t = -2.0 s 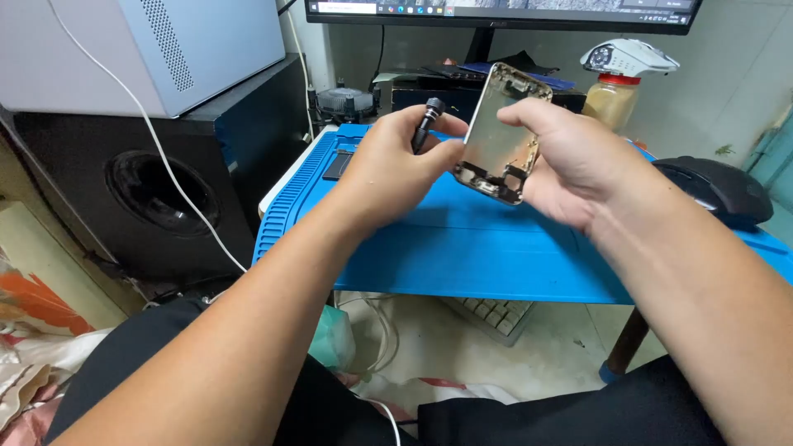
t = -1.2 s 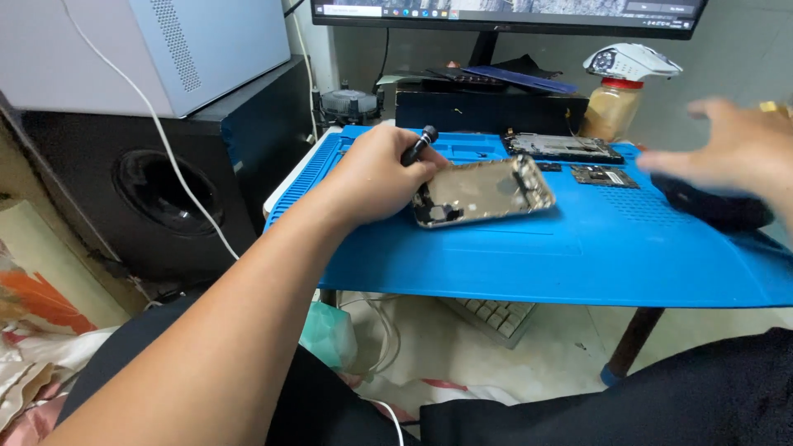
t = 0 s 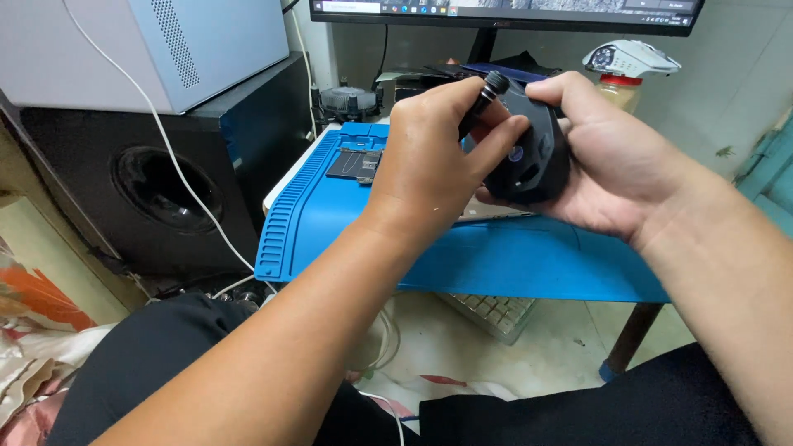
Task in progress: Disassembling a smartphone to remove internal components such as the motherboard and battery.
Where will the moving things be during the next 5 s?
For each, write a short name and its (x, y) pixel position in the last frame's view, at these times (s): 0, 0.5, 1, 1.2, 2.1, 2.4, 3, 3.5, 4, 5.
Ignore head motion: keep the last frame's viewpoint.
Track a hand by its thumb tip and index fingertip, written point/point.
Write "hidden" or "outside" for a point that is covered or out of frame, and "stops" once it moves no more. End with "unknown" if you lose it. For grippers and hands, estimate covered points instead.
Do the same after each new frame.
gold smartphone rear housing: (486, 213) (486, 213) (486, 213) (486, 213) (491, 196) stops
black precision screwdriver: (476, 109) (441, 104) (392, 117) (384, 125) (387, 113) (397, 126) (406, 126) (430, 124) (438, 121) (416, 121)
black computer mouse: (525, 142) (685, 141) (690, 172) stops
left hand: (517, 120)/(498, 133) (486, 99)/(459, 122) (381, 49)/(418, 95) (357, 56)/(395, 101) (400, 119)/(367, 51) (410, 129)/(379, 59) (420, 131)/(395, 63) (433, 135)/(438, 53) (443, 140)/(455, 53) (427, 133)/(413, 56)
right hand: (527, 96)/(473, 110) (635, 145)/(708, 98) (593, 138)/(643, 83) (507, 196)/(498, 139) (483, 213)/(468, 174) (489, 215)/(474, 177) (491, 217)/(475, 182) stops

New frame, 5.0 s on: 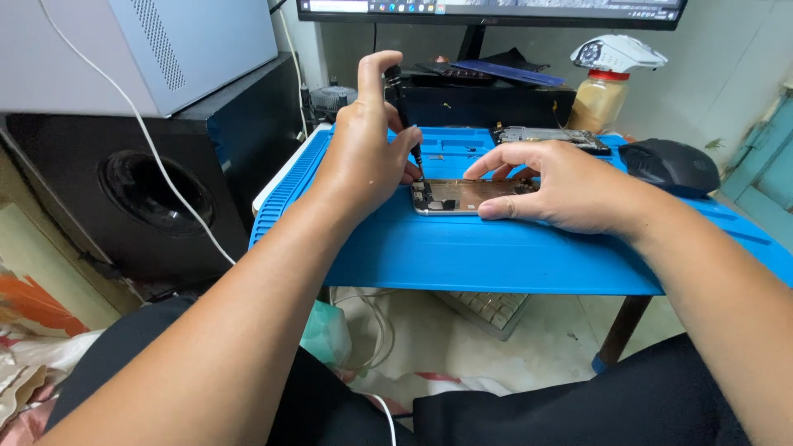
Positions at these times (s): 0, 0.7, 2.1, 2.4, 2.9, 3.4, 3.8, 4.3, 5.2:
gold smartphone rear housing: (476, 196) (477, 196) (470, 189) (463, 191) (458, 195) (455, 192) (454, 192) (450, 198) (454, 199)
black precision screwdriver: (405, 121) (424, 120) (423, 117) (423, 116) (420, 119) (373, 104) (379, 97) (376, 112) (406, 128)
left hand: (416, 133)/(401, 57) (428, 136)/(437, 55) (422, 130)/(431, 51) (422, 128)/(429, 51) (425, 131)/(421, 47) (387, 112)/(380, 100) (390, 105)/(383, 93) (392, 108)/(382, 104) (418, 138)/(399, 69)
right hand: (482, 213)/(467, 181) (481, 215)/(467, 182) (436, 190)/(435, 179) (441, 187)/(432, 190) (442, 189)/(432, 191) (449, 186)/(439, 180) (451, 182)/(437, 177) (437, 187)/(428, 178) (436, 187)/(428, 186)

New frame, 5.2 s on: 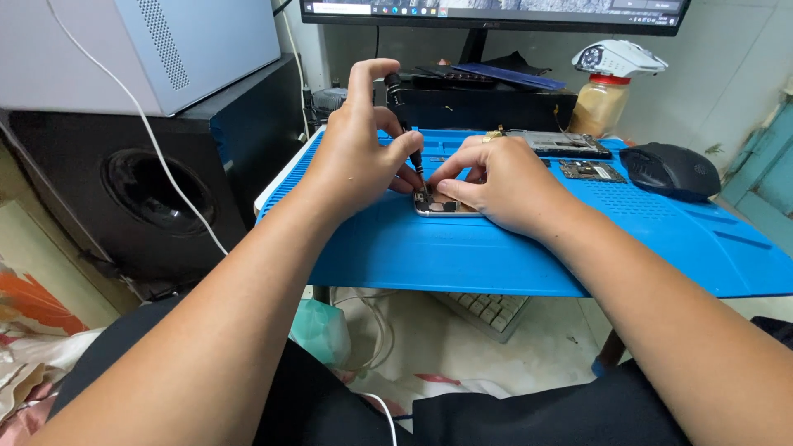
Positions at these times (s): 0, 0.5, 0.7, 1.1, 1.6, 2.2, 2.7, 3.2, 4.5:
gold smartphone rear housing: (454, 201) (454, 202) (454, 203) (454, 203) (453, 202) (453, 202) (453, 200) (430, 205) (470, 199)
black precision screwdriver: (406, 129) (427, 125) (436, 122) (433, 121) (428, 123) (427, 122) (368, 102) (366, 95) (333, 72)
left hand: (419, 139)/(400, 70) (428, 145)/(439, 62) (435, 146)/(452, 65) (439, 129)/(448, 59) (430, 116)/(442, 54) (436, 136)/(440, 58) (385, 109)/(378, 104) (385, 99)/(368, 98) (353, 74)/(342, 72)
right hand: (436, 189)/(427, 187) (435, 186)/(428, 188) (437, 186)/(433, 189) (439, 184)/(432, 188) (438, 186)/(433, 187) (437, 185)/(430, 188) (439, 182)/(435, 188) (415, 188)/(437, 199) (459, 150)/(461, 158)

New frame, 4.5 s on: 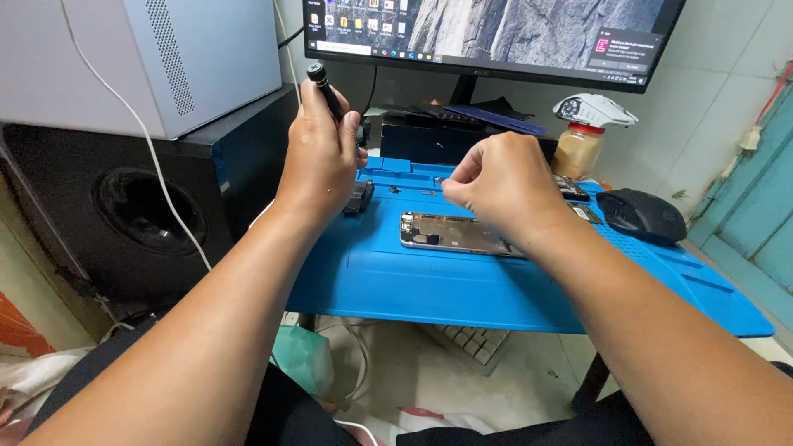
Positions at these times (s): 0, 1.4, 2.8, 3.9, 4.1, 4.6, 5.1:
black precision screwdriver: (336, 109) (286, 102) (329, 112) (376, 151) (395, 159) (406, 163) (423, 160)
small metal phone bracket: (439, 181) (373, 177) (391, 196) stops
left hand: (354, 112)/(345, 109) (299, 98)/(292, 98) (344, 114)/(337, 107) (390, 156)/(365, 93) (409, 166)/(392, 101) (417, 171)/(413, 102) (424, 165)/(440, 99)
right hand: (450, 187)/(452, 195) (372, 176)/(382, 181) unknown

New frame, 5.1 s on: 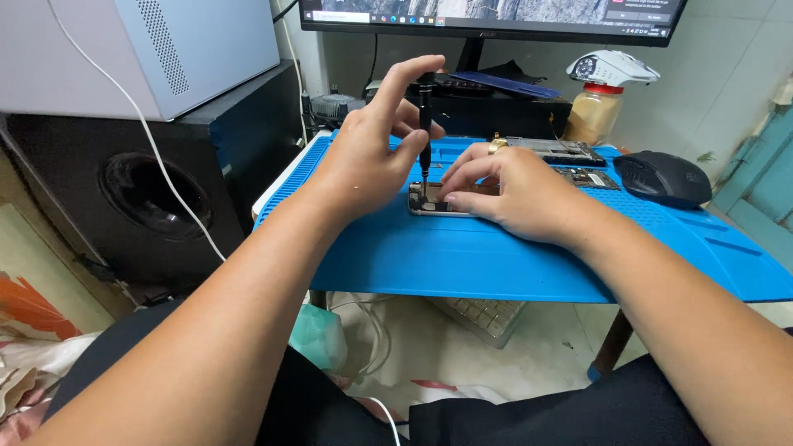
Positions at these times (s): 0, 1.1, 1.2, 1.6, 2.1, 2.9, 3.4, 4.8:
gold smartphone rear housing: (456, 198) (474, 203) (474, 203) (474, 203) (474, 203) (469, 197) stops
black precision screwdriver: (425, 129) (417, 126) (422, 104) (419, 103) (422, 129) (372, 111) stops
left hand: (427, 134)/(440, 61) (413, 139)/(427, 64) (412, 140)/(428, 61) (404, 154)/(433, 60) (425, 136)/(436, 64) (390, 116)/(374, 114) (384, 114)/(373, 108) (387, 107)/(368, 103)
right hand: (445, 202)/(436, 203) (394, 186)/(396, 155) (363, 205)/(361, 173) (386, 175)/(403, 184) (473, 229)/(498, 255) (455, 209)/(453, 184) stops

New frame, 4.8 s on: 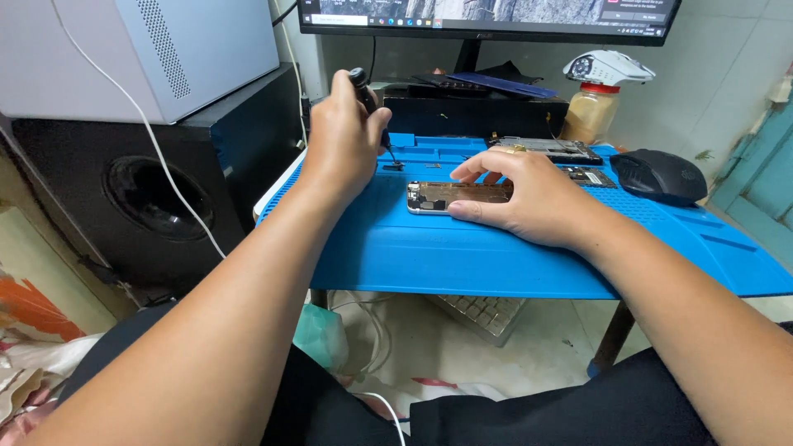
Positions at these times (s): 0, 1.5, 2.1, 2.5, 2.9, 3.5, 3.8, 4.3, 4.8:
black precision screwdriver: (374, 113) (377, 118) (407, 159) (406, 153) (405, 150) (403, 147) stops
left hand: (387, 108)/(368, 104) (389, 110)/(358, 66) (411, 143)/(389, 112) (411, 133)/(389, 103) (409, 128)/(390, 99) (410, 124)/(391, 96) (405, 117)/(388, 95) stops
right hand: (453, 208)/(452, 182) (453, 210)/(450, 183) (446, 214)/(437, 180) (449, 220)/(443, 165) (449, 218)/(446, 159) (452, 214)/(447, 170) stops

